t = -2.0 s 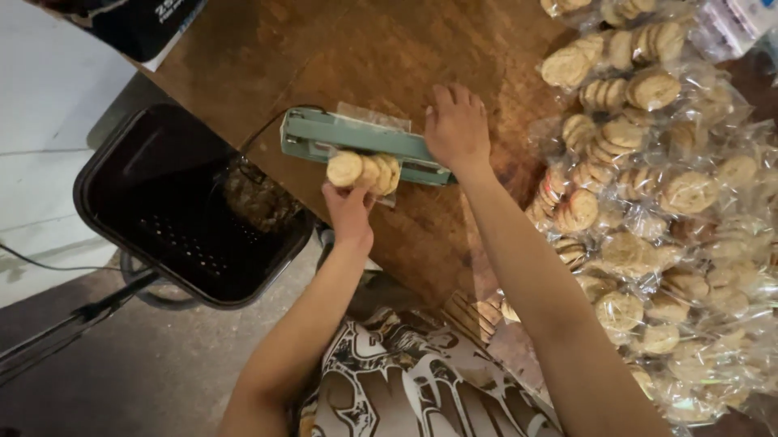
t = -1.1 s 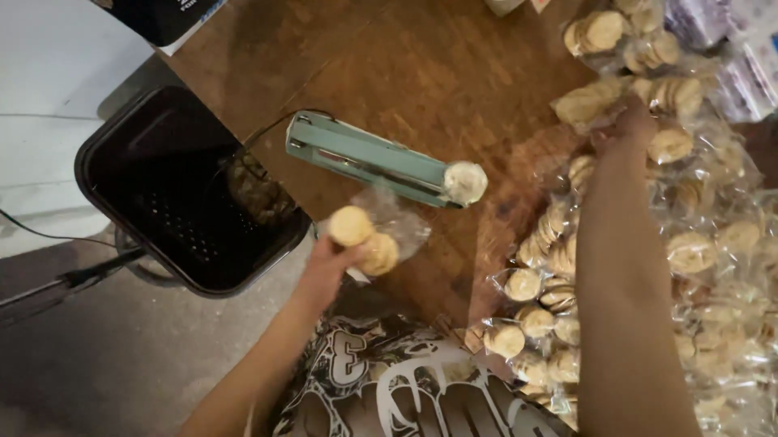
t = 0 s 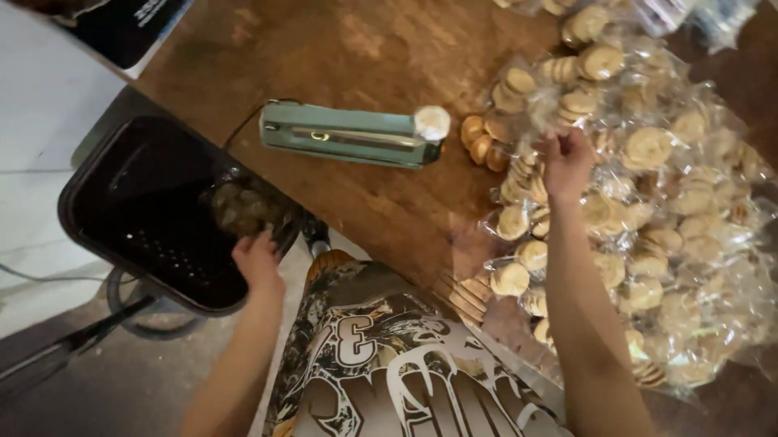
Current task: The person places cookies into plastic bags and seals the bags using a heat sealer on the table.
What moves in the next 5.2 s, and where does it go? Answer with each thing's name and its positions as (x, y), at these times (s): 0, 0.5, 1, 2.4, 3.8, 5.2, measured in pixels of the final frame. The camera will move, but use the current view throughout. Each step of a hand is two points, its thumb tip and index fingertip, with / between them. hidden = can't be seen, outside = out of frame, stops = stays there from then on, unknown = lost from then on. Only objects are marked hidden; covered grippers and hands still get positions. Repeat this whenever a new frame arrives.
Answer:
clear plastic cookie bag: (532, 125) (468, 187) (386, 240) (368, 255) (396, 209) (423, 202)
small stack of round cookies: (485, 142) (485, 142) (479, 137) (473, 145) (409, 215) (410, 202)
left hand: (267, 237)/(251, 235) (447, 231)/(452, 207) (364, 249)/(373, 230) (358, 243)/(363, 233) (403, 232)/(406, 190) (414, 212)/(412, 190)
right hand: (551, 130)/(552, 133) (517, 189)/(502, 193) (461, 159)/(481, 132) (473, 164)/(487, 142) (414, 231)/(430, 194) (447, 194)/(446, 171)

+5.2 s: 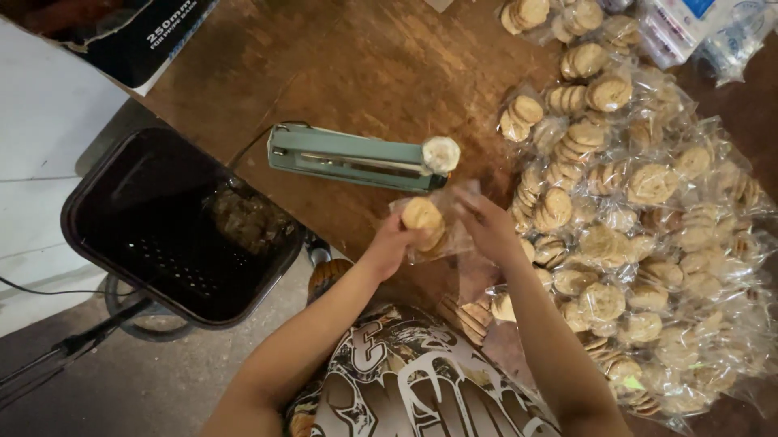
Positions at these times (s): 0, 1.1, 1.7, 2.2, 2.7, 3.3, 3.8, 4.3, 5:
clear plastic cookie bag: (435, 222) (367, 180) (369, 175) (384, 181) (347, 221) hidden hidden hidden hidden
small stack of round cookies: (423, 222) (365, 187) (367, 181) (381, 180) (333, 237) hidden hidden hidden hidden
clear bag of pale cookies: (520, 118) (520, 118) (520, 118) (520, 118) (521, 135) (452, 239) (431, 253) (427, 221) (356, 180)
left hand: (425, 229)/(422, 207) (359, 187)/(353, 181) (362, 179)/(354, 177) (389, 184)/(369, 173) (341, 250)/(326, 225) (400, 243)/(417, 231) (428, 238)/(421, 209) (422, 216)/(403, 199) (350, 178)/(330, 179)
right hand: (459, 213)/(458, 190) (414, 117)/(419, 99) (412, 114)/(422, 93) (477, 109)/(498, 85) (541, 145)/(541, 145) (467, 239)/(468, 244) (458, 238)/(451, 221) (477, 183)/(478, 155) (404, 122)/(404, 106)

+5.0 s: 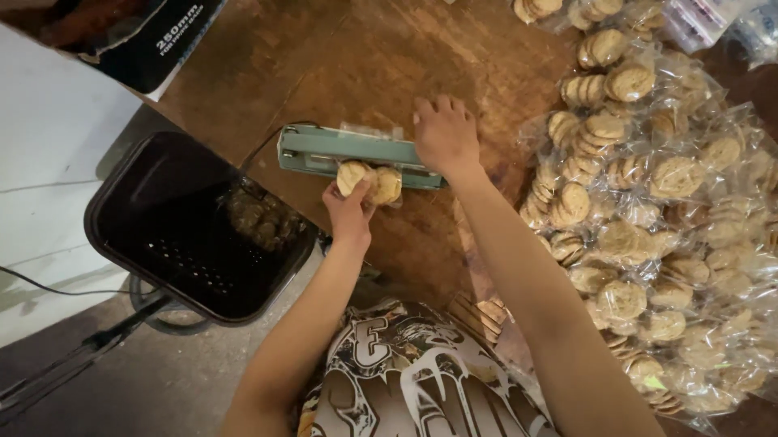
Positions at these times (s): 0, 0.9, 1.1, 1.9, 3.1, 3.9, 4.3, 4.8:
clear bag of pale cookies: (370, 181) (368, 183) (369, 184) (291, 242) hidden hidden hidden hidden
clear bag of golden cookies: (560, 127) (560, 127) (560, 127) (564, 129) (438, 244) (363, 183) stops
left hand: (364, 179)/(344, 179) (367, 182)/(346, 183) (371, 188)/(347, 185) (295, 253)/(281, 248) (443, 252)/(448, 226) (366, 184)/(352, 175) stops
right hand: (419, 122)/(419, 106) (420, 122)/(424, 94) (420, 125)/(423, 99) (546, 156)/(551, 147) (469, 240)/(464, 210) (428, 127)/(421, 109) (424, 125)/(425, 102) (422, 124)/(431, 95)

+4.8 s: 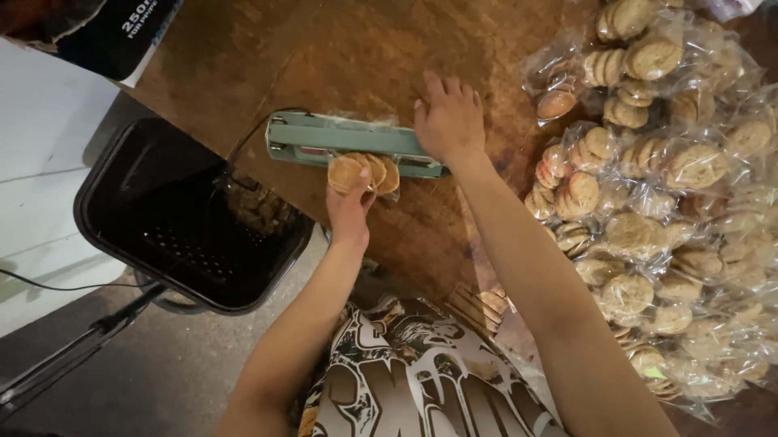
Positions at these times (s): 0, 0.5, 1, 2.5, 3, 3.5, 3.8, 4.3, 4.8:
clear bag of golden cookies: (362, 172) (363, 169) (375, 229) hidden hidden hidden hidden hidden hidden
clear bag of brown cookies: (557, 95) (557, 95) (576, 87) (414, 197) (348, 182) (357, 179) (354, 176) (350, 170) (340, 238)
left hand: (363, 172)/(349, 161) (374, 162)/(346, 165) (384, 237)/(354, 208) (422, 190)/(406, 174) (358, 167)/(334, 162) (363, 171)/(349, 165) (361, 167)/(351, 164) (366, 163)/(342, 157) (336, 252)/(330, 235)
right hand: (420, 105)/(430, 71) (434, 75)/(440, 52) (579, 89)/(589, 80) (518, 142)/(524, 113) (414, 111)/(409, 90) (420, 107)/(426, 71) (418, 104)/(424, 68) (410, 102)/(414, 76) outside

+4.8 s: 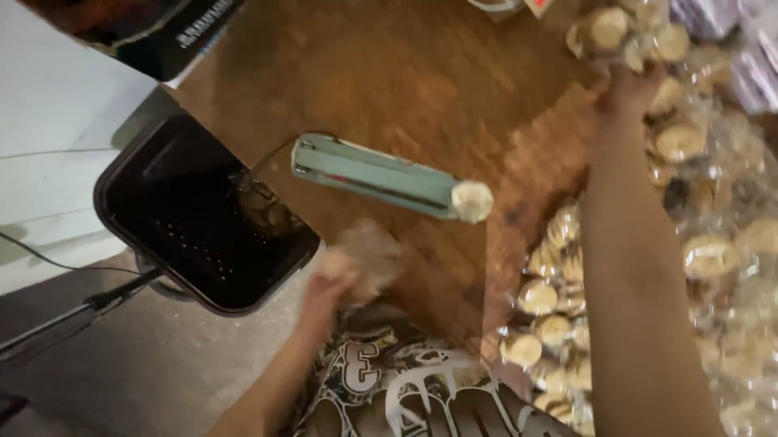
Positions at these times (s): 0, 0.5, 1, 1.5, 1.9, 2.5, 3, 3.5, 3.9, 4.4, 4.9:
clear bag of pale cookies: (632, 67) (614, 195) (443, 281) (453, 267) (413, 211) (388, 203) (382, 205) (382, 208) (382, 207) (291, 228) hidden
clear bag of pale cookies: (601, 32) (601, 32) hidden hidden hidden hidden hidden hidden hidden outside (638, 79)
left hand: (348, 275)/(345, 257) (357, 268)/(367, 264) (452, 301)/(453, 257) (446, 267)/(451, 249) (406, 218)/(400, 207) (382, 210)/(377, 201) (378, 209)/(373, 201) (385, 214)/(367, 205) (395, 205)/(366, 201) (291, 235)/(288, 231) (331, 240)/(331, 237)
right hand: (615, 55)/(639, 45) (618, 174)/(620, 184) (480, 331)/(482, 298) (484, 263)/(475, 240) (546, 182)/(547, 154) (451, 156)/(451, 144) (440, 157)/(443, 136) (440, 158)/(445, 138) (451, 151)/(455, 132) (657, 22)/(681, 9) (678, 78)/(684, 75)

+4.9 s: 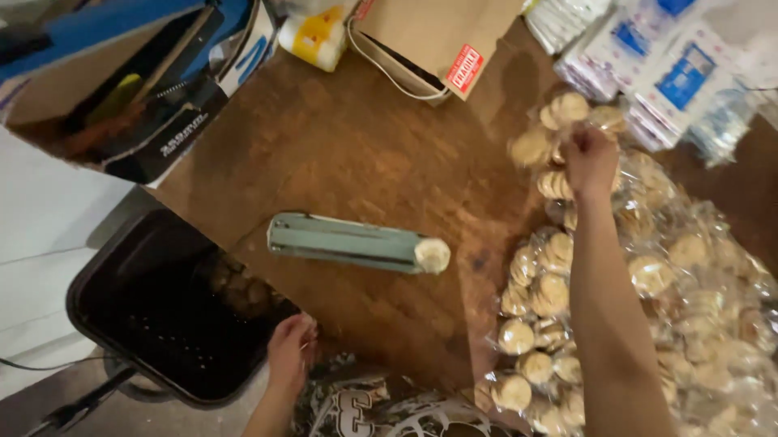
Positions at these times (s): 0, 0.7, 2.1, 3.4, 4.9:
clear bag of pale cookies: (537, 147) (411, 367) (423, 354) (401, 337) (354, 277)
left hand: (305, 321)/(305, 317) (397, 342)/(418, 334) (391, 351)/(389, 359) (394, 338)/(406, 322) (352, 276)/(349, 272)
right hand: (568, 142)/(572, 139) (460, 389)/(447, 381) (430, 373)/(427, 349) (434, 370)/(439, 365) (395, 223)/(398, 208)

